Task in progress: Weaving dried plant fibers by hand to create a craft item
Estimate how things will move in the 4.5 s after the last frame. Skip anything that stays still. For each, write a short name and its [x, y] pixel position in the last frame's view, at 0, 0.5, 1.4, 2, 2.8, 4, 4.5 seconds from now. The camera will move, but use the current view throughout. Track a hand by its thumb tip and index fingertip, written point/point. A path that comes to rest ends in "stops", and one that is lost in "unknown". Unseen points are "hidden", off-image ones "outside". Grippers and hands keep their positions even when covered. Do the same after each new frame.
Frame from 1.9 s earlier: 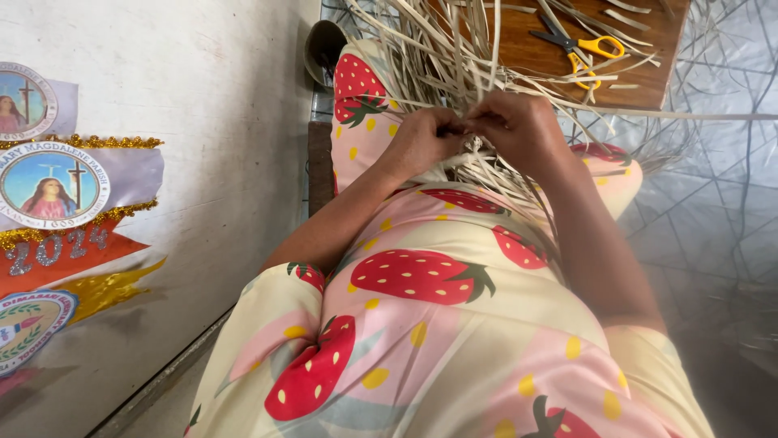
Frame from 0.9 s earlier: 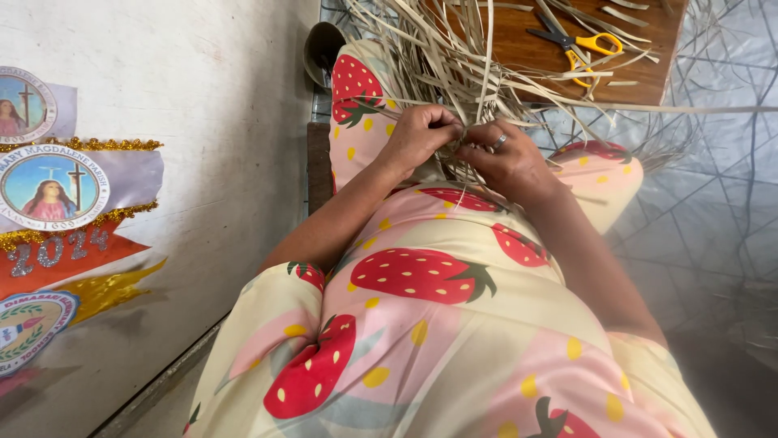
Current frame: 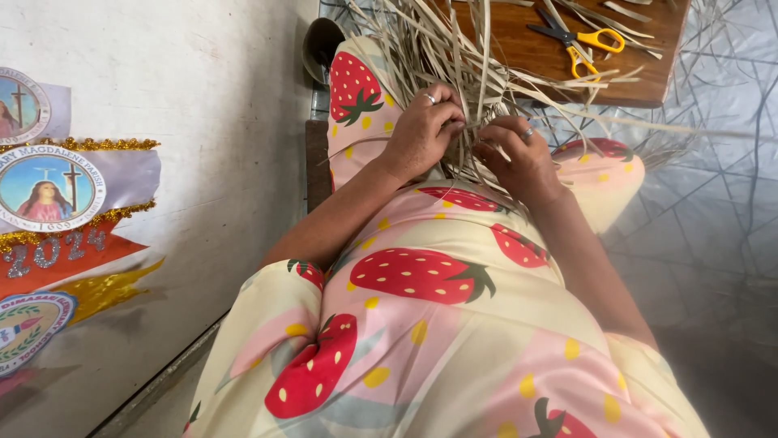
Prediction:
left hand: [466, 123]/[458, 121] [467, 129]/[469, 128] [461, 137]/[465, 125] [461, 134]/[460, 133] [464, 117]/[461, 136] [468, 130]/[459, 142] [469, 124]/[468, 127]
right hand: [479, 143]/[480, 131] [479, 139]/[473, 140] [467, 122]/[461, 117] [470, 144]/[479, 139] [472, 135]/[469, 133] [476, 152]/[482, 146] [478, 134]/[489, 119]

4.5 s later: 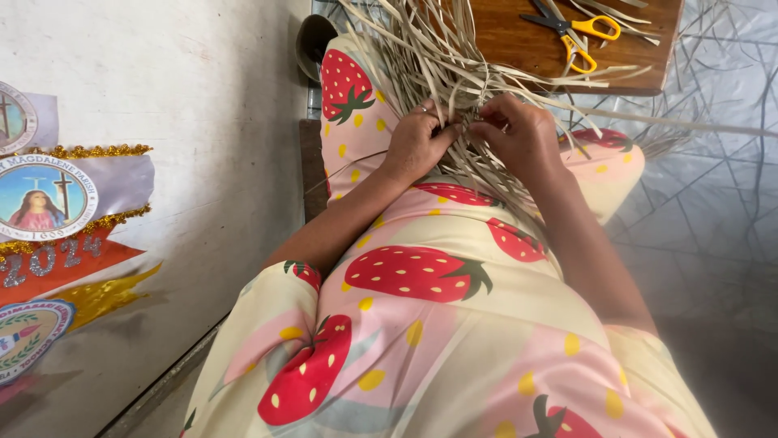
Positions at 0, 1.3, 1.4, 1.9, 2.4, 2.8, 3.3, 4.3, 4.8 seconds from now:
partly woven bundle of dried plant fibers: [466, 85] [461, 86] [459, 86] [460, 88] [477, 74] [472, 75] [460, 68] [460, 69] [467, 78]
left hand: [462, 119]/[461, 122] [466, 138]/[466, 130] [469, 139]/[462, 135] [464, 109]/[439, 143] [474, 122]/[473, 95] [475, 105]/[468, 98] [473, 103]/[475, 97] [465, 109]/[468, 111] [472, 95]/[438, 127]
right hand: [472, 129]/[483, 114] [468, 125]/[463, 126] [467, 123]/[464, 124] [468, 144]/[474, 125] [469, 143]/[479, 135] [479, 141]/[482, 130] [470, 92]/[468, 96] [474, 106]/[480, 102] [407, 194]/[401, 192]

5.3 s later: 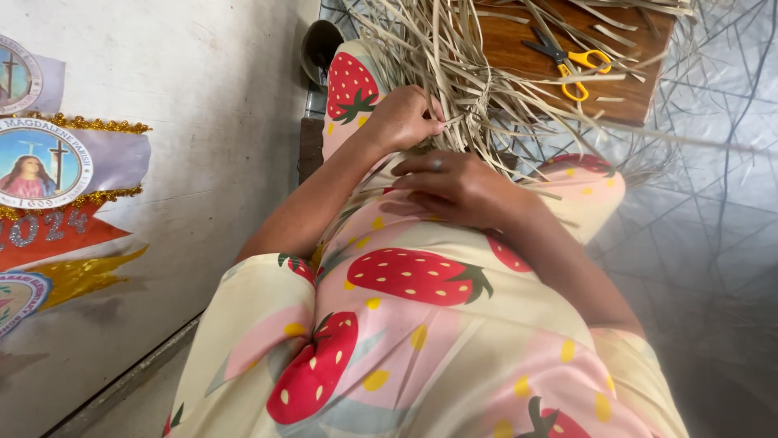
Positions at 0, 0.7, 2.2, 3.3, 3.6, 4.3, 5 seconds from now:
right hand: [407, 196]/[394, 189] [475, 119]/[473, 112] [502, 99]/[504, 91] [492, 115]/[494, 105] [484, 127]/[482, 123] [475, 142]/[463, 141] [470, 161]/[454, 149]

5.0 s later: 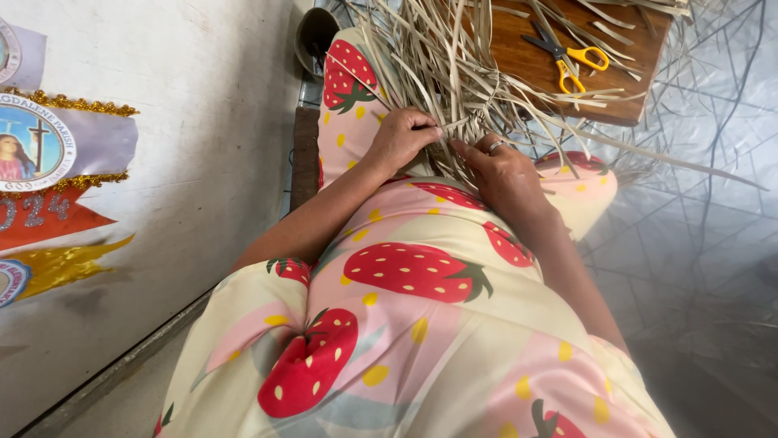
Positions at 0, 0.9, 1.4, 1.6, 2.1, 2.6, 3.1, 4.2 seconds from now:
left hand: [439, 130]/[440, 125] [432, 129]/[439, 131] [421, 124]/[426, 97] [441, 128]/[451, 126] [446, 116]/[454, 113] [437, 116]/[434, 115] [444, 117]/[444, 115] [454, 130]/[459, 115]
right hand: [469, 158]/[453, 146] [471, 160]/[453, 145] [476, 163]/[459, 141] [480, 153]/[465, 142] [489, 140]/[482, 122] [504, 103]/[501, 93] [475, 123]/[475, 114] [465, 144]/[471, 133]

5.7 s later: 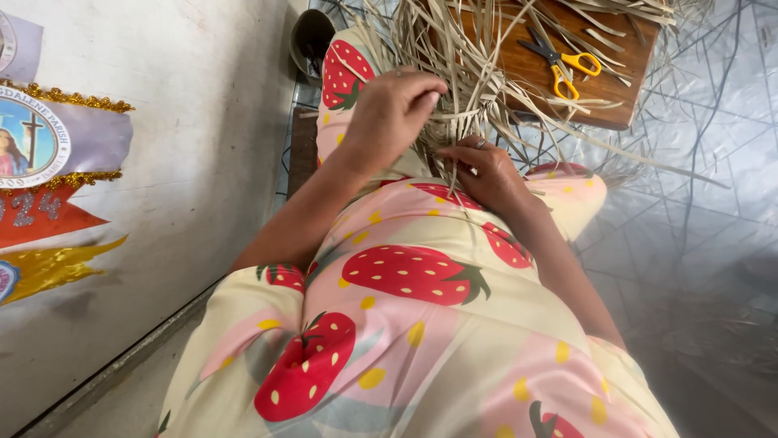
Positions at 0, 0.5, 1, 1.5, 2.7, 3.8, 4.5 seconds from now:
partly woven bundle of dried plant fibers: [469, 89] [474, 91] [461, 87] [481, 91] [489, 105] [491, 98] [479, 93]
left hand: [435, 94]/[445, 91] [439, 116]/[429, 118] [438, 113]/[428, 119] [449, 127]/[447, 126] [443, 143]/[438, 143] [429, 141]/[434, 145] [440, 125]/[443, 120]
right hand: [452, 162]/[437, 150] [447, 172]/[431, 151] [535, 185]/[525, 182] [583, 188]/[576, 180] [468, 196]/[459, 180] [521, 143]/[514, 130] [462, 162]/[467, 153]

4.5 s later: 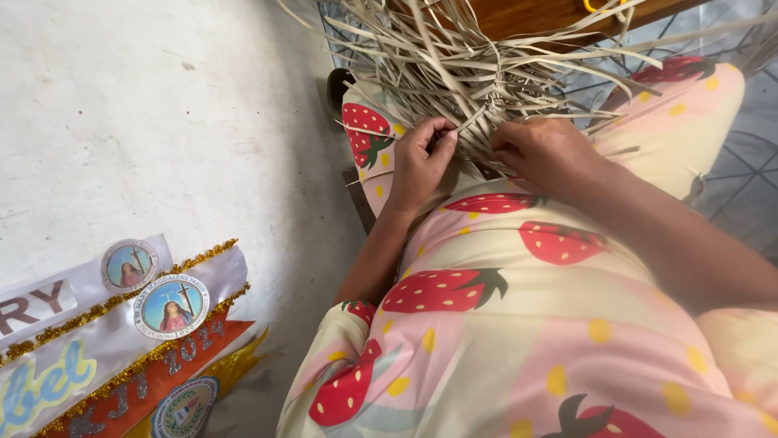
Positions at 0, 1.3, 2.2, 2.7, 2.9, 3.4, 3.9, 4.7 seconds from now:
left hand: [454, 136]/[454, 130] [456, 140]/[456, 144] [458, 128]/[471, 119] [460, 130]/[467, 120] [463, 134]/[467, 128] [446, 130]/[455, 129] [449, 131]/[455, 135] [464, 140]/[462, 145]
right hand: [499, 155]/[499, 143] [518, 97]/[514, 93] [495, 119]/[499, 110] [503, 152]/[489, 138] [500, 171]/[485, 152] [499, 174]/[480, 149] [499, 175]/[478, 152] [487, 128]/[474, 114]

